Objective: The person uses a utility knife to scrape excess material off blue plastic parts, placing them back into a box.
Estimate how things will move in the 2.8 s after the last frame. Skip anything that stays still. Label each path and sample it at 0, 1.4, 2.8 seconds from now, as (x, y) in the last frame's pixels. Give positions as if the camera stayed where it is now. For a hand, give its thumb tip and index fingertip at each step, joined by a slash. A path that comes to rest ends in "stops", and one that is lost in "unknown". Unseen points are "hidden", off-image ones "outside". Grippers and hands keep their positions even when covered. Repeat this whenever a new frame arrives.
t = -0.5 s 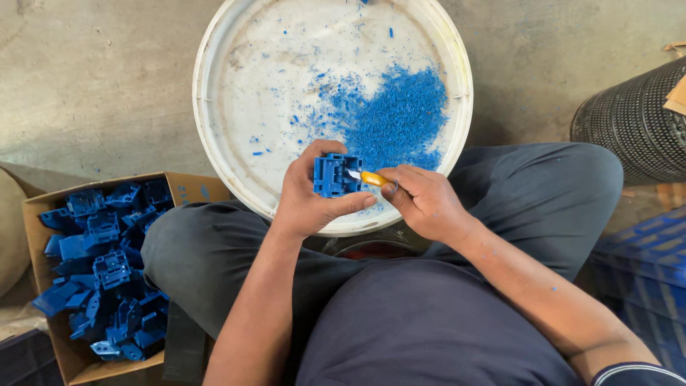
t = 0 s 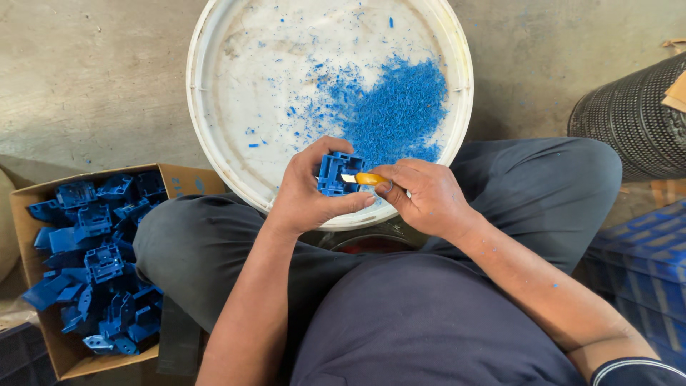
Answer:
left hand: (370, 198)/(352, 158) (357, 189)/(356, 160) (356, 191)/(355, 164)

